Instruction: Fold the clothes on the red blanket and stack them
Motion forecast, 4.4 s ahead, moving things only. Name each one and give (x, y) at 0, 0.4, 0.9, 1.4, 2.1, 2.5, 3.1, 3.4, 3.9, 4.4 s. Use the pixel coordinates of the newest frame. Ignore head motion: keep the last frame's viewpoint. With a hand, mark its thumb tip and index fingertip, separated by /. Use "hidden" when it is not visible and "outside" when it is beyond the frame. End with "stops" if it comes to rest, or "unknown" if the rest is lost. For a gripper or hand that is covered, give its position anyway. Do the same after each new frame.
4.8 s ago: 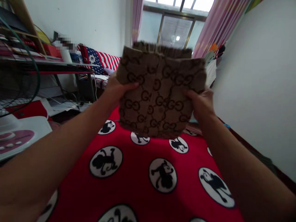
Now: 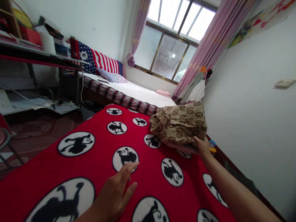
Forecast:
brown monogram-patterned jacket: (180, 123) (122, 119) (85, 132) (89, 135) (92, 138) (94, 127) (108, 134) (116, 138) stops
stack of folded clothes (denim, pink, yellow): (183, 146) (163, 108) (118, 112) (119, 116) (121, 114) (126, 113) (132, 112) (136, 111) stops
maroon sweatshirt: hidden (179, 122) (136, 121) (137, 122) (137, 120) (137, 127) (128, 123) (131, 120) (127, 128) (127, 130)
left hand: (133, 181)/(139, 164) (114, 165)/(108, 148) (106, 153)/(102, 136) (115, 156)/(115, 139) (114, 152)/(103, 135) (115, 123)/(104, 116) (106, 113)/(104, 109) (117, 120)/(116, 112) (120, 160)/(119, 144) (115, 160)/(116, 144)
right hand: (191, 134)/(194, 132) (137, 122)/(144, 116) (111, 153)/(108, 138) (132, 146)/(147, 127) (138, 140)/(154, 128) (140, 131)/(146, 124) (126, 135)/(133, 127) (128, 144)/(134, 134) (121, 185)/(127, 164) (137, 169)/(139, 159)

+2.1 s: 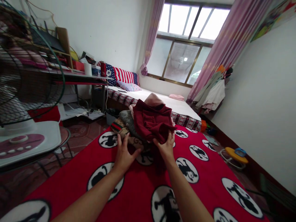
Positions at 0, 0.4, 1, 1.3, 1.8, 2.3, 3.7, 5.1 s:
brown monogram-patterned jacket: (124, 133) (123, 126) (133, 132) (139, 135) stops
stack of folded clothes (denim, pink, yellow): (141, 117) (144, 116) (149, 116) (152, 114) (152, 114) (152, 114) (147, 117) (146, 119)
maroon sweatshirt: (154, 122) (153, 128) (145, 125) (148, 122) (146, 128) (146, 129) (146, 173) (147, 176)
left hand: (136, 146)/(128, 133) (135, 125)/(127, 119) (128, 117)/(127, 114) (138, 122)/(136, 116) (141, 153)/(140, 141) (137, 154)/(137, 141) (138, 116)/(132, 107) (152, 134)/(156, 123)
right hand: (155, 138)/(168, 129) (156, 132)/(161, 126) (145, 134)/(150, 128) (146, 142)/(151, 134) (143, 172)/(147, 157) (155, 160)/(156, 154) (160, 164)/(158, 157) (159, 164)/(159, 159)

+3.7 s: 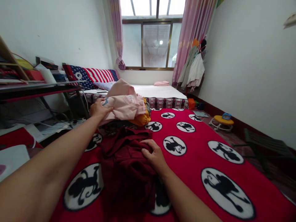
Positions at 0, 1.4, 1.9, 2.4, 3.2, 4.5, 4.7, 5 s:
stack of folded clothes (denim, pink, yellow): (124, 109) (119, 111) (113, 112) stops
maroon sweatshirt: (129, 163) (130, 167) (133, 161) (150, 160) (158, 159) (166, 221) (157, 153) (155, 141)
left hand: (114, 110)/(105, 102) (136, 125)/(138, 112) (107, 138)/(109, 132) (118, 145)/(119, 143) (148, 176)/(151, 171) (113, 185)/(123, 182) (126, 110)/(133, 107) (143, 162)/(152, 155)
right hand: (143, 150)/(140, 144) (141, 151)/(141, 145) (158, 141)/(159, 141) (216, 142)/(217, 134) (166, 140)/(166, 141) (258, 216)/(239, 193) (211, 116)/(212, 110) (189, 173)/(178, 159)

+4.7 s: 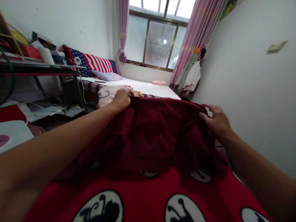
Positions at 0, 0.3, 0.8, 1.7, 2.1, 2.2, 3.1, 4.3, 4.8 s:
maroon sweatshirt: (153, 136) (150, 130) (156, 131) (144, 169) (145, 165) (145, 166) (143, 151) (143, 151) (137, 151)
left hand: (132, 100)/(137, 99) (140, 143)/(147, 139) (129, 137)/(136, 138) (128, 130)/(124, 119) (116, 125)/(117, 124) (122, 124)/(122, 121) (148, 127)/(147, 120) (136, 139)/(137, 132) (98, 136)/(101, 125)
right hand: (195, 113)/(197, 109) (174, 154)/(167, 144) (185, 143)/(179, 139) (177, 138)/(181, 126) (177, 135)/(181, 132) unknown

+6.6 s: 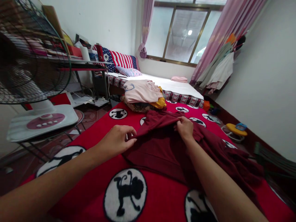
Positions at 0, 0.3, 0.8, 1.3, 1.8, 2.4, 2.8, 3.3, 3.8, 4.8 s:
maroon sweatshirt: (169, 145) (174, 146) (175, 147) (179, 149) (175, 148) (174, 146) (176, 150) (177, 150) (182, 149) (181, 145)
left hand: (135, 139)/(136, 138) (157, 163)/(154, 163) (158, 132)/(157, 133) (160, 134)/(160, 136) (161, 136)/(162, 137) (160, 135)/(164, 133) (154, 146)/(163, 146) (168, 145)/(170, 145) (171, 151)/(173, 138) (174, 153)/(172, 135)
right hand: (179, 121)/(176, 118) (181, 129)/(180, 123) (189, 132)/(194, 128) (216, 128)/(215, 124) (157, 111)/(158, 110) (161, 117)/(162, 111) (175, 139)/(167, 134) (180, 133)/(175, 130) (187, 124)/(188, 125) (156, 114)/(156, 109)

